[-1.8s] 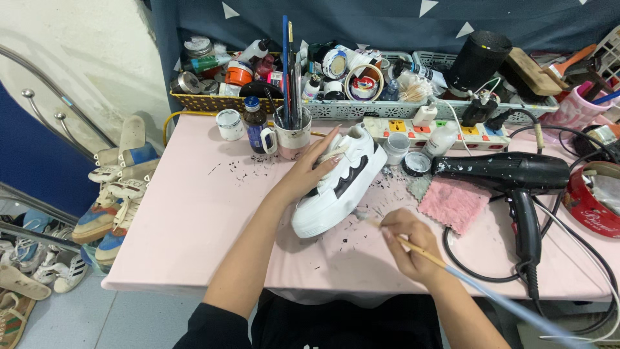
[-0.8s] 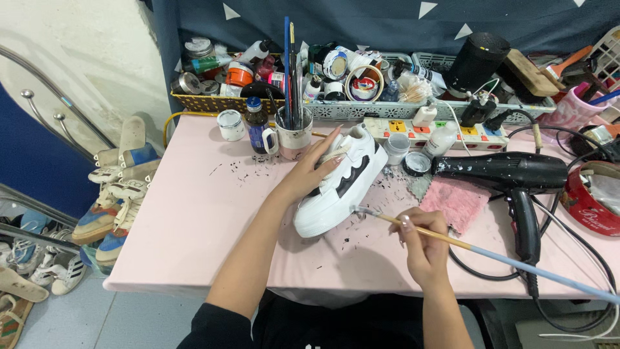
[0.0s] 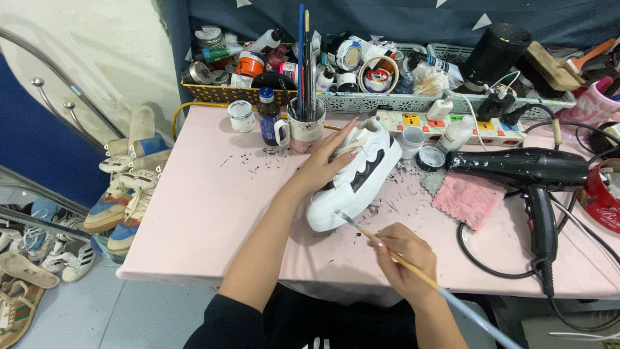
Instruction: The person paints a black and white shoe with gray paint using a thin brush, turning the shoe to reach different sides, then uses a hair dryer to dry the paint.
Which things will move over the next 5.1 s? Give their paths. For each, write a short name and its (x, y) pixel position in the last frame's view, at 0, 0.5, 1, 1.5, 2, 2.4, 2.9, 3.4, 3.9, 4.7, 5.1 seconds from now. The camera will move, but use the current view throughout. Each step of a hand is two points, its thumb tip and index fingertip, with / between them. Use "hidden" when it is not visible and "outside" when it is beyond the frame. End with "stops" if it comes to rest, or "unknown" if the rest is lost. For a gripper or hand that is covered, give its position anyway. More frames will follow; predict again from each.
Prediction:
long paintbrush with wooden and blue handle: (431, 282) (429, 285) (438, 282) (457, 275) (471, 263) (481, 254) (489, 243) (495, 238) (470, 244) (485, 241) (481, 250)
left hand: (355, 157)/(355, 121) (355, 156)/(355, 120) (355, 157)/(355, 121) (355, 157)/(355, 121) (356, 156)/(355, 120) (358, 157)/(357, 121) (357, 158)/(361, 126) (355, 159)/(362, 128) (354, 159)/(362, 129) (355, 158)/(353, 123) (357, 161)/(346, 145)
right hand: (379, 241)/(389, 245) (371, 240)/(383, 248) (372, 239)/(382, 246) (391, 234)/(401, 241) (405, 226)/(414, 234) (415, 219)/(423, 227) (423, 211)/(427, 221) (426, 209)/(432, 219) (404, 218)/(413, 220) (419, 208)/(428, 209) (412, 227)/(418, 226)

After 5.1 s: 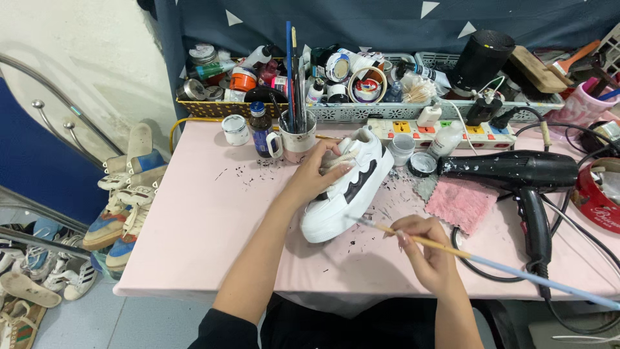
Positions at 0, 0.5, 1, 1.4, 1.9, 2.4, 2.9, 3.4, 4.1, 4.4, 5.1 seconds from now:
black and white sneaker: (349, 187) (349, 187) (347, 187) (341, 185) (337, 194) stops
long paintbrush with wooden and blue handle: (470, 256) (465, 256) (462, 261) (493, 250) (463, 267) (467, 255) (458, 261) (473, 234) (476, 221) (461, 245) (482, 238)
left hand: (347, 170)/(336, 155) (348, 171)/(340, 138) (348, 174)/(338, 145) (333, 163)/(332, 144) (335, 173)/(336, 153) (336, 173)/(336, 152) (334, 170)/(333, 149) (336, 171)/(336, 149) stops
right hand: (402, 235)/(407, 233) (399, 227)/(404, 224) (403, 222)/(408, 220) (436, 220)/(442, 222) (411, 230)/(419, 230) (402, 227)/(407, 229) (401, 229)/(408, 229) (413, 208)/(420, 209) (422, 195)/(427, 195) (409, 213)/(415, 213) (419, 213)/(426, 211)

